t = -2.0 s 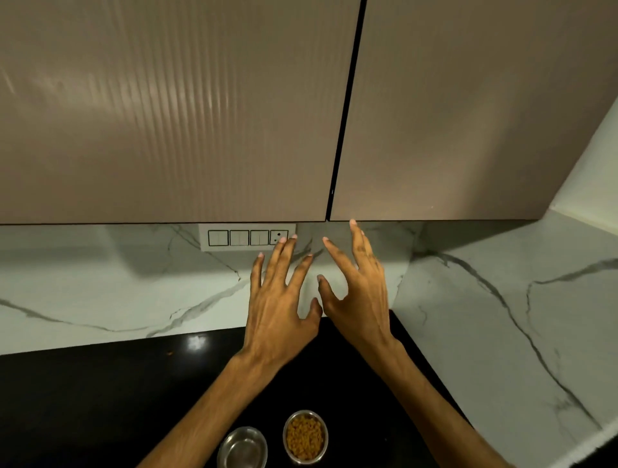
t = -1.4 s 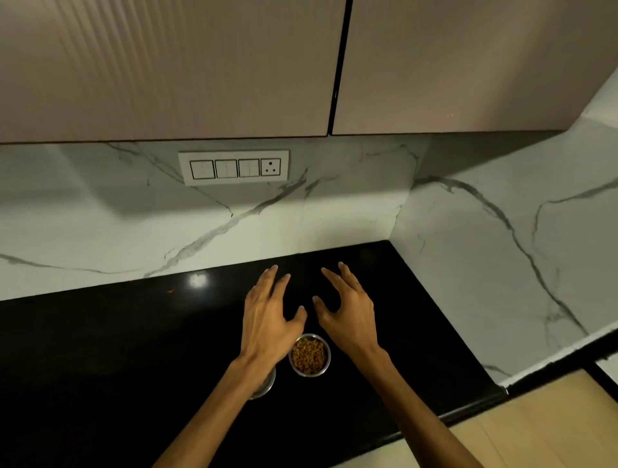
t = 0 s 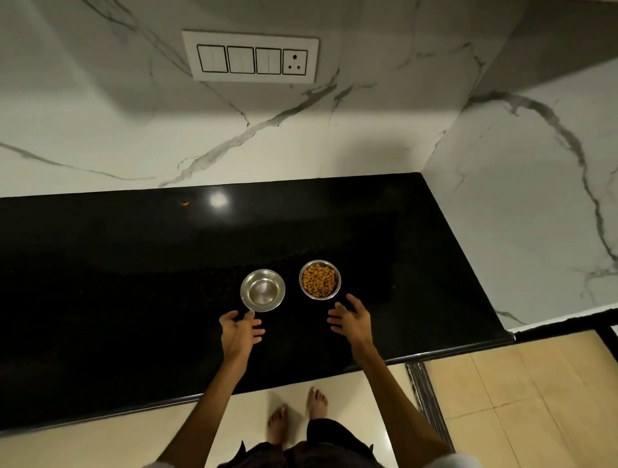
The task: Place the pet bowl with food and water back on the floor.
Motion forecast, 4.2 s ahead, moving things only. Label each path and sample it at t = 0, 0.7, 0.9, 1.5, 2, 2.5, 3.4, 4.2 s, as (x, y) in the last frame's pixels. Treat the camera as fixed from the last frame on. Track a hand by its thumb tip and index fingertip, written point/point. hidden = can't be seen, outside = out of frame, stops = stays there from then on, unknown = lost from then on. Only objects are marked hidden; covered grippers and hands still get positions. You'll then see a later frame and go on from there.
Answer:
steel water bowl: (263, 290) (268, 282) (266, 280) (264, 276) (262, 281) (272, 301) (393, 378) outside
steel bowl of pet kibble: (320, 280) (320, 277) (321, 276) (320, 276) (329, 282) (351, 304) (446, 391) outside
left hand: (252, 313)/(238, 311) (254, 310)/(237, 298) (255, 305)/(239, 292) (254, 302)/(249, 290) (257, 302)/(247, 289) (268, 308)/(261, 291) (349, 355)/(343, 328) (481, 457)/(476, 423)
right hand: (338, 306)/(347, 295) (330, 293)/(334, 281) (329, 290)/(336, 278) (330, 291)/(334, 278) (340, 297)/(345, 283) (361, 323)/(366, 305) (443, 409)/(453, 391) outside

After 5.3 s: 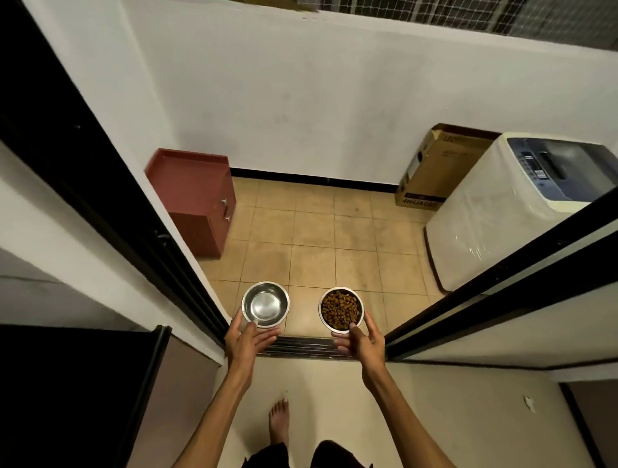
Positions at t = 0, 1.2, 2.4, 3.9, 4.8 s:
steel water bowl: (266, 305) (298, 246) (296, 273) (289, 307) (291, 309)
steel bowl of pet kibble: (341, 310) (347, 247) (328, 273) (316, 310) (316, 313)
left hand: (256, 322)/(247, 304) (292, 254)/(281, 248) (291, 280)/(283, 273) (287, 313)/(282, 307) (288, 314)/(285, 310)
right hand: (351, 327)/(361, 309) (357, 256)/(364, 247) (334, 279)/(341, 270) (321, 315)/(325, 309) (320, 317)/(324, 313)

